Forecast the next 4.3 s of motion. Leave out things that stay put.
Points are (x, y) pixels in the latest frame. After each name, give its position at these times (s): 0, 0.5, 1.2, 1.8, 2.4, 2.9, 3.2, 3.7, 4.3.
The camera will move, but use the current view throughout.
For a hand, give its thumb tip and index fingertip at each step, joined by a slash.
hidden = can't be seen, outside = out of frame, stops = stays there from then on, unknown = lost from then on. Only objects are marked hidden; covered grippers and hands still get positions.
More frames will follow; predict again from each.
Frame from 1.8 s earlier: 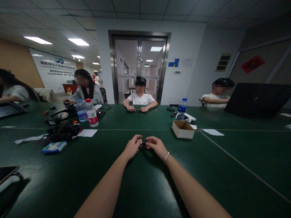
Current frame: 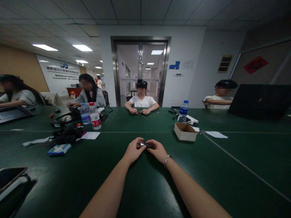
left hand: (145, 146)/(144, 141) (145, 146)/(144, 141) (142, 142)/(143, 142) (144, 146)/(144, 140) (144, 143)/(144, 145) (144, 147)/(145, 144) (144, 145)/(144, 145) stops

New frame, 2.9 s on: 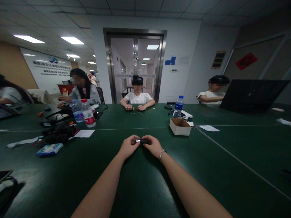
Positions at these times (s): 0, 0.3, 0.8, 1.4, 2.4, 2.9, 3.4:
left hand: (139, 143)/(140, 139) (139, 141)/(139, 141) (139, 138)/(139, 143) (139, 138)/(139, 143) (139, 140)/(140, 139) (139, 138)/(139, 141) (138, 137)/(138, 144)

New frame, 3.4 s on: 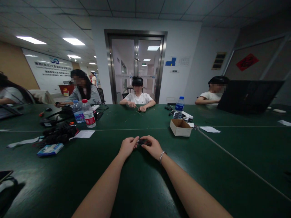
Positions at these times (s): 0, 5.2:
small black gadget with a silver metal tip: (142, 142) (139, 148)
left hand: (138, 137)/(138, 144) (143, 152)/(142, 148)

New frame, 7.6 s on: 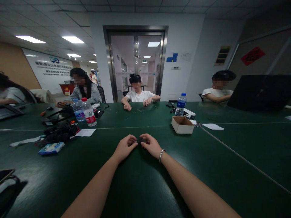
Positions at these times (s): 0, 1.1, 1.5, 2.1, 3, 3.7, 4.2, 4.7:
left hand: (137, 144)/(137, 141) (135, 137)/(135, 145) (137, 141)/(135, 134) (136, 143)/(133, 132) (134, 139)/(135, 143) (133, 137)/(136, 142) (137, 143)/(137, 139) (138, 143)/(137, 142)

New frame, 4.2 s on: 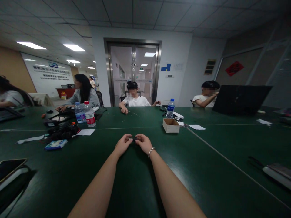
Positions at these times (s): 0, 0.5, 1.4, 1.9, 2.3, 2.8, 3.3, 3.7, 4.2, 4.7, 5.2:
left hand: (132, 139)/(132, 136) (133, 139)/(133, 138) (144, 170)/(151, 161) unknown

